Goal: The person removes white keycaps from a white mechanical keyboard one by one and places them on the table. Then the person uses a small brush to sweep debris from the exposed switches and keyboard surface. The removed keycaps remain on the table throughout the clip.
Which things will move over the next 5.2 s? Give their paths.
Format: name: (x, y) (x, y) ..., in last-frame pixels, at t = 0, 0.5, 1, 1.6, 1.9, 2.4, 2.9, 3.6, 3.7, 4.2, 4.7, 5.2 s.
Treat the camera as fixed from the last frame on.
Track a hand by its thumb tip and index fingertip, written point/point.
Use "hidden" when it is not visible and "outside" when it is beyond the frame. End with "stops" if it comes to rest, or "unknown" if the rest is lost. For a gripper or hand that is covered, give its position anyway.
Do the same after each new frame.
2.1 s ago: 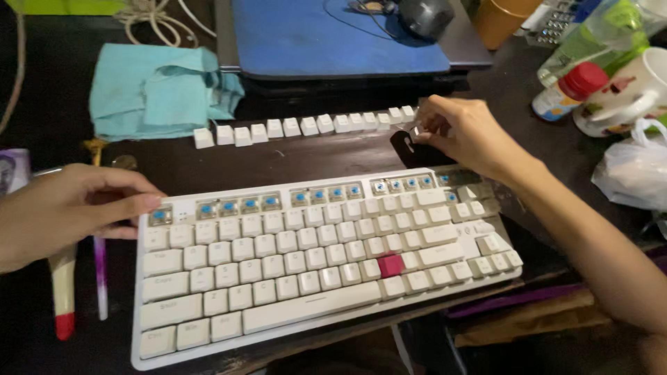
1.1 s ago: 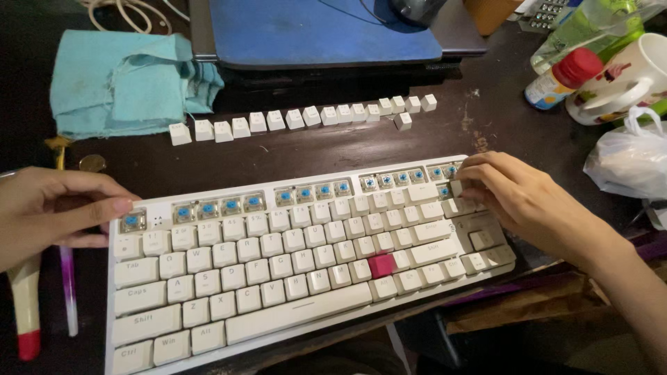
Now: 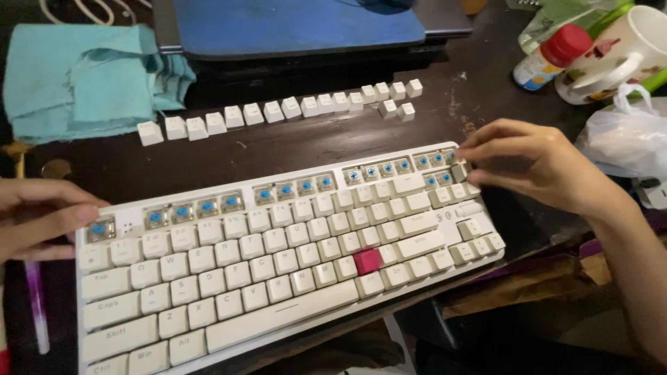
white keycap: (460, 172) (459, 173) (420, 112) stops
white keycap: (440, 197) (440, 197) (440, 197) (440, 196) (437, 201) (396, 134) (394, 128) stops
left hand: (96, 210)/(103, 215) (96, 209)/(106, 214) (90, 209)/(101, 219) (95, 210)/(105, 215) (96, 210)/(105, 219) (95, 214)/(105, 225) (91, 217)/(102, 223) (97, 218)/(106, 221) (94, 214)/(102, 218) (87, 216)/(102, 222) (85, 213)/(95, 217) (95, 229)/(108, 234)
right hand: (476, 183)/(463, 164) (475, 185)/(467, 166) (429, 117)/(423, 100) (454, 214)/(439, 185) (457, 214)/(439, 191) (405, 139)/(398, 126) (457, 167)/(448, 153) (469, 207)/(456, 187) (470, 206)/(458, 186) (466, 206)/(453, 184) (465, 206)/(459, 186) (465, 218)/(451, 185)

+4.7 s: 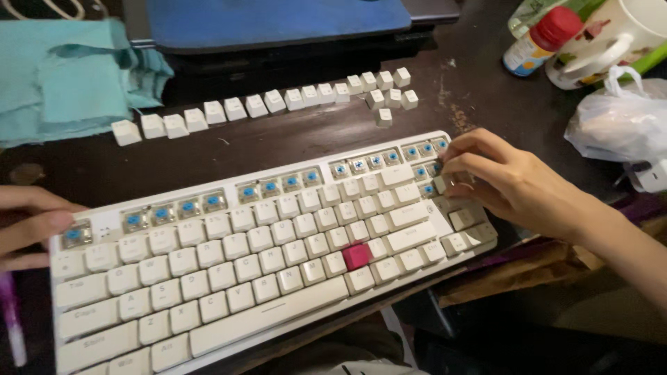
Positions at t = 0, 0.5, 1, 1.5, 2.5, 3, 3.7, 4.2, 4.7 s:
white keycap: (443, 184) (441, 185) (441, 186) (450, 114) (399, 117) stops
white keycap: (456, 181) (456, 181) (456, 181) (456, 181) (457, 184) (464, 159) (415, 115) stops
left hand: (67, 217)/(79, 221) (79, 233)/(94, 238) (81, 241)/(89, 246) (76, 223)/(86, 226) (78, 222)/(94, 230) (65, 216)/(81, 222) (68, 220)/(84, 223) (64, 216)/(79, 223) (56, 214)/(68, 215)
right hand: (453, 196)/(446, 176) (453, 209)/(438, 176) (450, 197)/(450, 176) (452, 129)/(451, 108) (464, 196)/(455, 172) (477, 173)/(469, 146) (445, 119)/(438, 95) (465, 244)/(444, 213) (467, 261)/(456, 242)

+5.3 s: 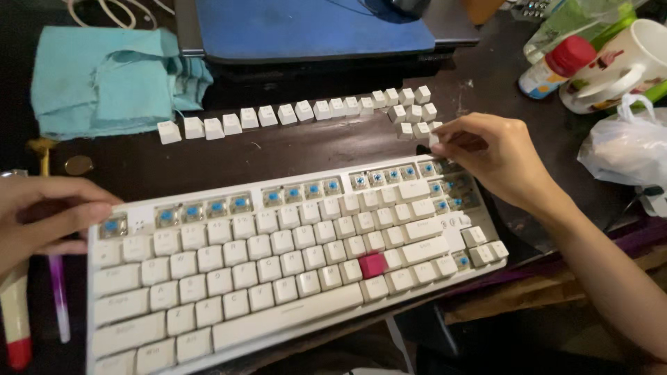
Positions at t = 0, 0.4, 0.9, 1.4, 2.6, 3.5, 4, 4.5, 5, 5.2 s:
white keycap: (434, 141) (416, 152) stops
white keycap: (474, 236) (474, 236) (474, 236) (473, 245) (425, 149) stops
white keycap: (498, 250) (498, 250) (498, 250) (498, 250) (498, 250) (501, 256) (526, 181) (473, 146) (442, 151) (442, 151)
left hand: (107, 208)/(119, 215) (109, 216)/(116, 221) (96, 220)/(109, 224) (99, 211)/(113, 216) (99, 216)/(113, 224) (94, 213)/(105, 218) (99, 212)/(111, 218) (102, 212)/(113, 218) (98, 216)/(112, 222) (93, 220)/(102, 225)
right hand: (441, 152)/(438, 137) (427, 156)/(419, 142) (482, 197)/(467, 180) (484, 258)/(465, 232) (442, 153)/(436, 143) (515, 279)/(494, 247) (528, 199)/(522, 173) (476, 161)/(469, 144) (460, 161)/(452, 136) (500, 248)/(479, 217)

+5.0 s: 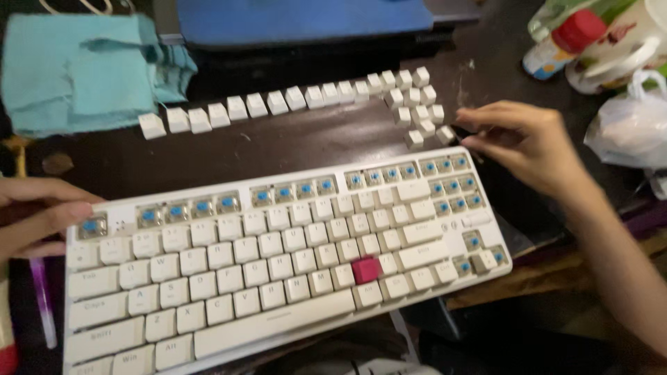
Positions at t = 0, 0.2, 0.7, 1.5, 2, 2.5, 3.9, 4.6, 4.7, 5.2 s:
white keycap: (483, 261) (483, 261) (488, 262) (495, 135) (435, 139) hidden (419, 167) stops
small purple-handled brush: (36, 260) (36, 260) (36, 260) (36, 260) (36, 260) (36, 260) (552, 165) (580, 252) (597, 235) (563, 272)
left hand: (83, 205)/(100, 211) (80, 209)/(91, 214) (92, 202)/(101, 210) (83, 195)/(100, 202) (91, 200)/(108, 209) outside (76, 210)/(76, 201) (139, 196)/(148, 205) (147, 203)/(160, 220) (142, 203)/(167, 235)
right hand: (466, 144)/(458, 116) (507, 238)/(485, 204) (498, 280)/(487, 249) (492, 150)/(489, 129) (448, 145)/(445, 137) (399, 136)/(394, 122) (543, 154)/(535, 164) (572, 236)/(586, 230) (581, 236)/(582, 223) (572, 232)/(543, 249)

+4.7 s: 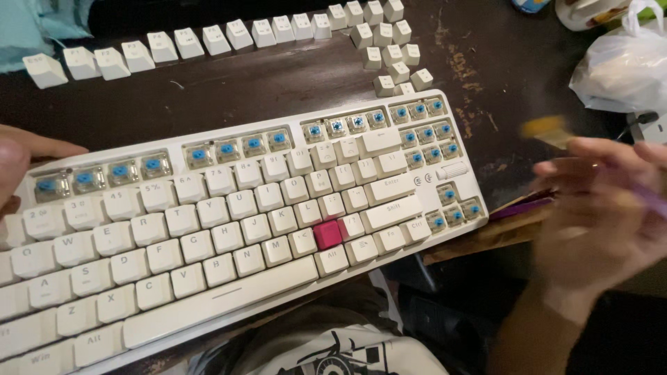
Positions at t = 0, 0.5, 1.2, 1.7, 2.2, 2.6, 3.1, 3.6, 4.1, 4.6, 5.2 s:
small purple-handled brush: (615, 179) (568, 225) (598, 104) (530, 63) (376, 59) outside outside outside outside outside outside
left hand: (82, 159)/(104, 180) (66, 156)/(110, 196) (33, 168)/(90, 183) (33, 176)/(85, 186) outside/(46, 137) outside outside/(7, 133) outside outside outside outside
right hand: (600, 180)/(603, 163) (588, 175)/(548, 199) (559, 89)/(577, 101) (438, 99)/(452, 87) (327, 84)/(330, 69) outside outside outside outside outside outside

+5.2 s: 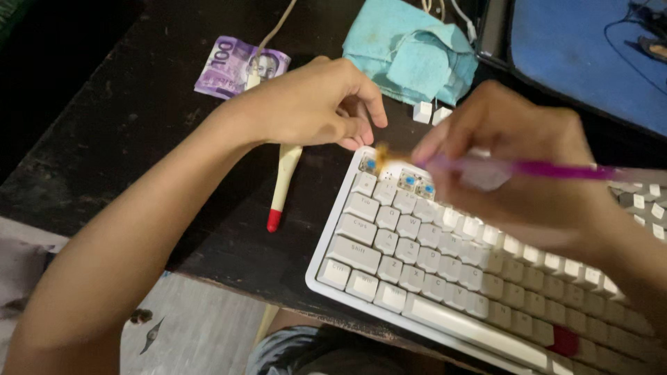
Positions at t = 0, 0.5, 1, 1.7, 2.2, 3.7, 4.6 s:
small purple-handled brush: (526, 168) (516, 169) (492, 173) (503, 178) (513, 178) (507, 183) (455, 76)
left hand: (359, 132)/(377, 125) (384, 110)/(376, 131) (389, 83)/(372, 125) (388, 72)/(369, 127) (385, 76)/(368, 125) (387, 62)/(370, 112) (380, 63)/(367, 113)
right hand: (430, 162)/(443, 169) (420, 163)/(441, 156) (419, 173)/(426, 175) (409, 174)/(418, 171) (415, 174)/(434, 175) (422, 178)/(434, 178) (394, 134)/(408, 110)

